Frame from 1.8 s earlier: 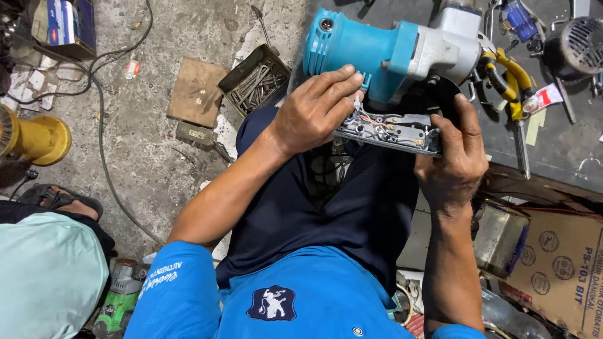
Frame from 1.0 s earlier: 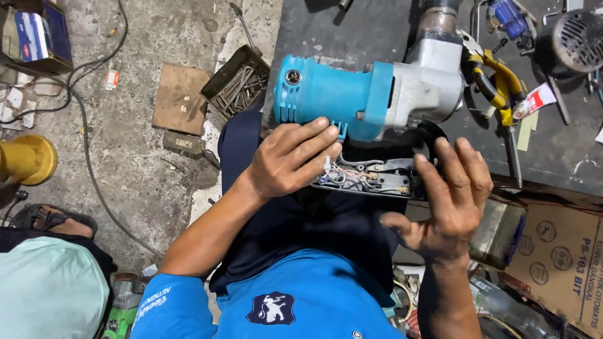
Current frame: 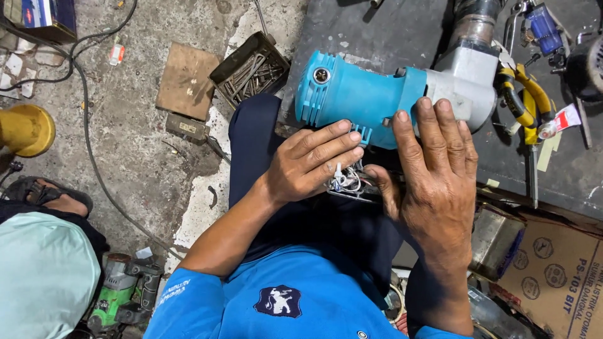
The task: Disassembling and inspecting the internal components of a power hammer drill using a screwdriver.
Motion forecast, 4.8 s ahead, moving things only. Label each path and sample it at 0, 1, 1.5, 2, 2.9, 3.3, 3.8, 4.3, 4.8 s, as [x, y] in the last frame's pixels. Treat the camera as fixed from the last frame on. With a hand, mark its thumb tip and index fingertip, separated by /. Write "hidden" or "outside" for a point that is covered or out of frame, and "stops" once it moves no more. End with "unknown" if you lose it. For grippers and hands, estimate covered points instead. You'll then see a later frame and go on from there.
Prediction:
open drill handle housing with wiring: [363, 185] [353, 184] [363, 185] [369, 184] [374, 184] [375, 185] [375, 186] [379, 185] [383, 187]
left hand: [342, 156]/[362, 150] [347, 158]/[361, 149] [339, 153]/[350, 155] [338, 152]/[350, 154] [339, 151]/[350, 152] [342, 151]/[350, 154] [339, 154]/[351, 153] [350, 153]/[357, 153] [346, 172]/[360, 152]
right hand: [366, 168]/[398, 116] [337, 202]/[364, 156] [367, 190]/[403, 129] [381, 144]/[413, 103] [422, 130]/[413, 116] [426, 132]/[419, 111] [420, 132]/[419, 111] stops

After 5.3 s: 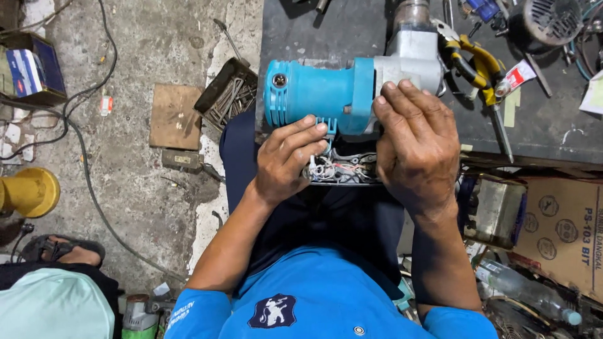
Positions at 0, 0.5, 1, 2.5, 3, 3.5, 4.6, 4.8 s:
left hand: [311, 146]/[325, 143] [311, 168]/[305, 151] [313, 174]/[305, 158] [293, 183]/[289, 168] [297, 178]/[290, 166] [305, 179]/[304, 165] [305, 185]/[305, 178] [305, 180]/[307, 177]
right hand: [394, 119]/[376, 100] [398, 124]/[377, 101] [395, 123]/[377, 101] [393, 128]/[378, 104] [394, 124]/[378, 104] [375, 153]/[374, 140] [334, 192]/[346, 166] [343, 188]/[352, 179]

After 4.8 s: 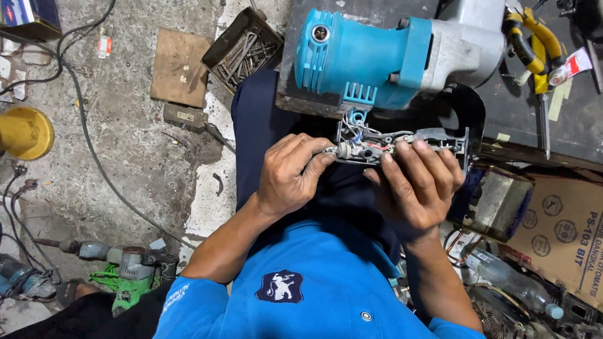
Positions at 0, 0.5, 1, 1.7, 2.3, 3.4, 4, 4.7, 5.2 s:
left hand: [332, 152]/[333, 149] [334, 149]/[333, 145] [338, 149]/[336, 140] [337, 153]/[333, 141] [336, 152]/[331, 141] [339, 157]/[333, 129] [384, 172]/[368, 127] [359, 53]/outside [360, 45]/[344, 1]
right hand: [370, 166]/[382, 157] [416, 171]/[426, 169] [432, 170]/[446, 164] [451, 148]/[454, 140] [455, 155]/[461, 134] [443, 152]/[450, 135] [443, 149]/[452, 142] [529, 96]/[546, 82] [522, 67]/[544, 52]

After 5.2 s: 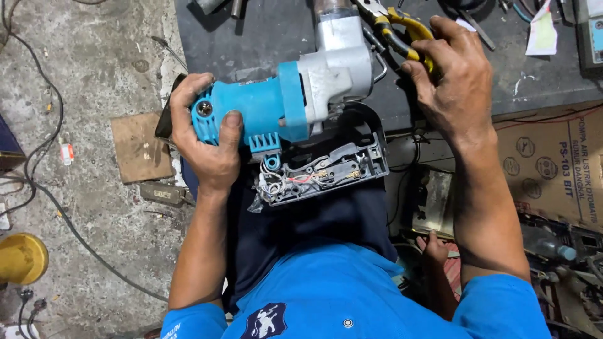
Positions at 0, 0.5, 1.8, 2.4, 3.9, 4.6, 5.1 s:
yellow and black pliers: [398, 26] [428, 2] outside outside outside outside outside
left hand: [230, 113]/[207, 79] [230, 112]/[208, 81] [228, 110]/[205, 79] [226, 110]/[204, 78] [227, 111]/[205, 81] [228, 111]/[205, 80] [194, 117]/[202, 81]
right hand: [407, 59]/[417, 41] [438, 26]/[450, 22] [388, 47]/[387, 31] [400, 33]/[409, 17] [389, 35]/[394, 13] [428, 15]/outside [416, 12]/outside

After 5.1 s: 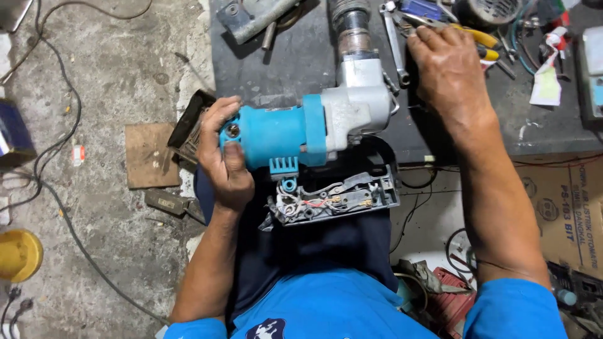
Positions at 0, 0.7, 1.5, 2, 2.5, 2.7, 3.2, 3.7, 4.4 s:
left hand: [229, 141]/[237, 108] [216, 146]/[229, 125] [222, 146]/[236, 131] stops
right hand: [431, 58]/[410, 33] [421, 68]/[417, 68] [440, 80]/[427, 70] [413, 108]/[421, 96] [416, 92]/[416, 84] [416, 89]/[416, 81] [416, 82]/[415, 75] [415, 97]/[411, 86] [417, 105]/[411, 93]

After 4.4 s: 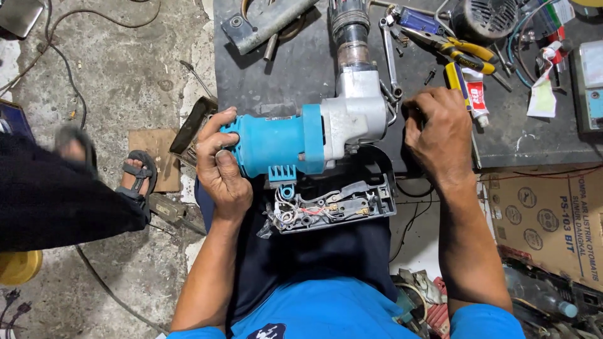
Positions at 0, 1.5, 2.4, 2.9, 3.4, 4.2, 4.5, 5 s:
silver wrench: [390, 57] [390, 57] [390, 57] [390, 57] [387, 64] [390, 67] stops
left hand: [218, 151]/[237, 141] [256, 153]/[240, 122] [227, 142]/[241, 126] [219, 137]/[243, 119] [224, 139]/[245, 121] [224, 139]/[244, 122] [232, 142]/[251, 122] [310, 137]/[290, 114]
right hand: [415, 116]/[409, 104] [314, 173]/[314, 113] [318, 172]/[310, 136] [393, 117]/[406, 89] [403, 103]/[396, 92] [402, 116]/[405, 95] [411, 119]/[414, 104] [401, 116]/[407, 106]

